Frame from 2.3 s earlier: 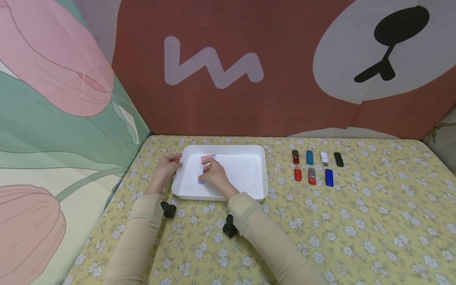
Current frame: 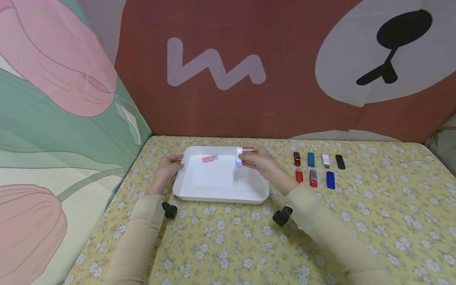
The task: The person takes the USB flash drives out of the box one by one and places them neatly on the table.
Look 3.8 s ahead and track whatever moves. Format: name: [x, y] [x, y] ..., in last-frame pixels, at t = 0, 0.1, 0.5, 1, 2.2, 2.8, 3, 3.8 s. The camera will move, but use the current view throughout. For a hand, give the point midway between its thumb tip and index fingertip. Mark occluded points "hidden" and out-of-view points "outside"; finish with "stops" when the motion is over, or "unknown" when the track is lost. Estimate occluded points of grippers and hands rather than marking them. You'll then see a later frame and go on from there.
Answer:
white and purple USB drive: [239, 157] [243, 156] [263, 157] [289, 162] [326, 166] [340, 170] [343, 172] [346, 178]
right hand: [242, 151] [246, 150] [266, 150] [291, 154] [328, 160] [342, 165] [345, 167] [348, 172]

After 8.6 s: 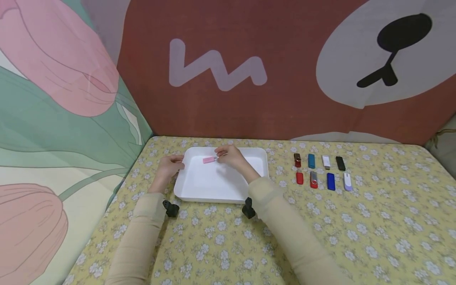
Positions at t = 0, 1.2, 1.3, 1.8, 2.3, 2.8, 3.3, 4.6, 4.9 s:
pink USB drive: [210, 159] [211, 163] [212, 165] [213, 167] [214, 169] [217, 164] [227, 157] [272, 157] [284, 162]
right hand: [218, 156] [214, 163] [214, 164] [217, 167] [218, 167] [218, 163] [227, 156] [274, 153] [284, 158]

